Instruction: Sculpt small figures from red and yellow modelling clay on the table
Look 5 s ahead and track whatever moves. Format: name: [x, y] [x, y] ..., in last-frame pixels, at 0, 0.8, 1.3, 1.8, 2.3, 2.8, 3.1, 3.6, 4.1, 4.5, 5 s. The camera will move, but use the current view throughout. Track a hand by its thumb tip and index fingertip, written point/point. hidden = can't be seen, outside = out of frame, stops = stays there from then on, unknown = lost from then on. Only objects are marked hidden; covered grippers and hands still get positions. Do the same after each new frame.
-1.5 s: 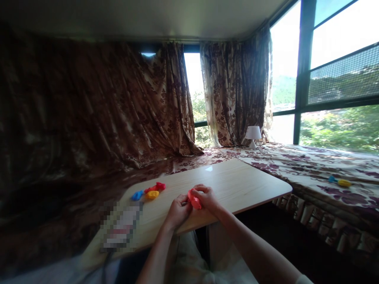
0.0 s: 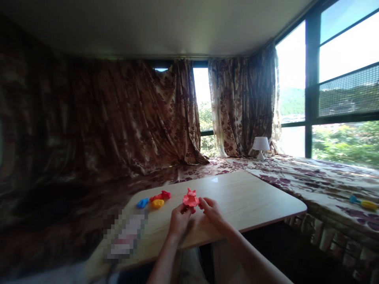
red clay figure: [191, 200] [192, 200] [193, 202] [194, 202] [196, 204] [197, 204] [197, 206] [199, 207] [192, 199] [191, 198] [196, 199]
left hand: [194, 206]/[195, 205] [196, 207]/[197, 207] [197, 206]/[197, 208] [197, 206]/[199, 209] [199, 208]/[199, 215] [199, 209]/[201, 212] [198, 210]/[202, 210] [198, 213]/[202, 212] [193, 206]/[193, 204] [194, 206]/[195, 205] [190, 206]/[192, 200]
right hand: [199, 198]/[197, 206] [198, 199]/[197, 212] [200, 200]/[201, 212] [204, 195]/[202, 208] [203, 197]/[203, 209] [203, 197]/[204, 209] [203, 196]/[204, 209] [200, 201]/[202, 210] [200, 202]/[197, 199] [194, 210]/[192, 198] [198, 206]/[195, 200]

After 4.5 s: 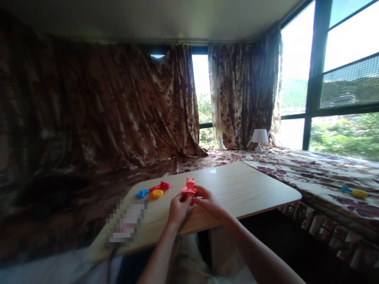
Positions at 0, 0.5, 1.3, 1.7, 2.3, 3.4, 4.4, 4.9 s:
left hand: [193, 195]/[193, 195] [189, 195]/[190, 190] [191, 195]/[192, 191] [191, 196]/[193, 195] [194, 197]/[195, 195] [185, 193]/[187, 191] [184, 192]/[186, 193] [188, 193]/[190, 195]
right hand: [193, 199]/[190, 188] [196, 195]/[193, 190] [195, 194]/[193, 190] [193, 195]/[192, 191] [196, 192]/[199, 184] [196, 194]/[191, 191] [192, 199]/[191, 199] [194, 197]/[193, 197]

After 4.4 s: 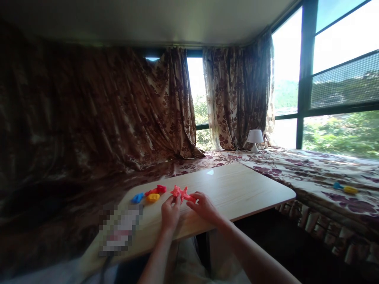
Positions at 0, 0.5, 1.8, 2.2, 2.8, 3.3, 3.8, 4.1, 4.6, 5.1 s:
red clay figure: [183, 194] [186, 196] [186, 195] [187, 193] [190, 190] [189, 194] stops
left hand: [181, 195]/[183, 196] [184, 196]/[186, 198] [184, 195]/[187, 193] [185, 194]/[187, 192] [193, 202]/[193, 203] [192, 201]/[193, 199] [191, 201]/[193, 198] [192, 204]/[193, 202] [192, 205]/[192, 205] [191, 207]/[191, 204]
right hand: [189, 202]/[187, 201] [191, 200]/[190, 200] [190, 202]/[189, 207] [190, 200]/[189, 205] [193, 197]/[191, 203] [192, 197]/[192, 204] [193, 197]/[192, 203] [196, 199]/[192, 204] [195, 201]/[193, 206] [197, 204]/[194, 205]

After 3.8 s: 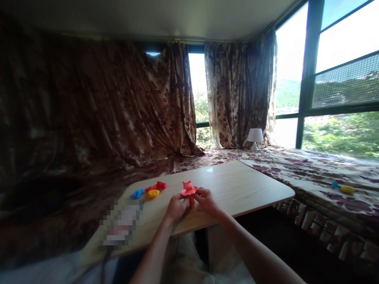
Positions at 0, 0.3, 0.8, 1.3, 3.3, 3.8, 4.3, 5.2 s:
left hand: [191, 197]/[193, 195] [192, 200]/[192, 198] [192, 201]/[192, 202] stops
right hand: [192, 194]/[192, 200] [196, 195]/[192, 201] [195, 198]/[193, 203] [197, 201]/[193, 201] [195, 187]/[192, 189] [193, 190]/[191, 194] [192, 192]/[194, 198] [202, 194]/[198, 196]

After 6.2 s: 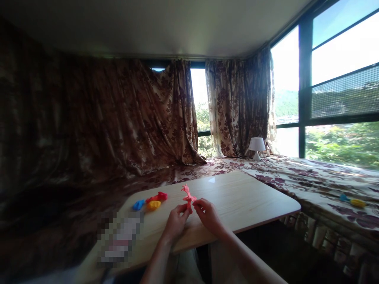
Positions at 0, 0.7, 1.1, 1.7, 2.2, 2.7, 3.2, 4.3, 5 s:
right hand: [196, 207]/[192, 208] [196, 202]/[192, 200] [196, 198]/[194, 195] [190, 208]/[187, 207] [192, 204]/[189, 206] [190, 209]/[188, 210] [192, 211]/[190, 217] [195, 213]/[191, 207] [192, 210]/[190, 208]

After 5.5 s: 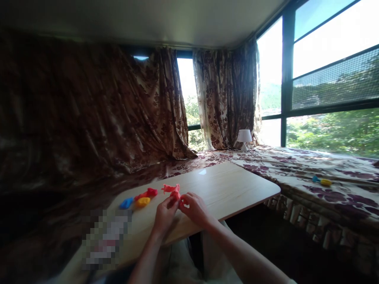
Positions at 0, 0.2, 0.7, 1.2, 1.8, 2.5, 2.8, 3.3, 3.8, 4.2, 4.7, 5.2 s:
red clay figure: [174, 192] [172, 192] [176, 195] [181, 195] [178, 198] [179, 195] [181, 195] [182, 196] [185, 190] [182, 193] stops
left hand: [181, 200]/[182, 199] [179, 199]/[179, 197] [181, 202]/[182, 199] [180, 201]/[181, 199] [176, 198]/[174, 191] [179, 193]/[180, 194] [180, 192]/[181, 193] [180, 191]/[181, 188] [180, 197]/[181, 197] [184, 201]/[185, 198] stops
right hand: [181, 206]/[181, 205] [180, 204]/[182, 206] [184, 202]/[179, 200] [184, 200]/[180, 204] [183, 202]/[182, 208] [181, 208]/[181, 212] [181, 203]/[183, 209] [184, 204]/[183, 209] [185, 200]/[183, 205] [185, 204]/[184, 208] [185, 204]/[184, 209] [191, 199]/[187, 200]

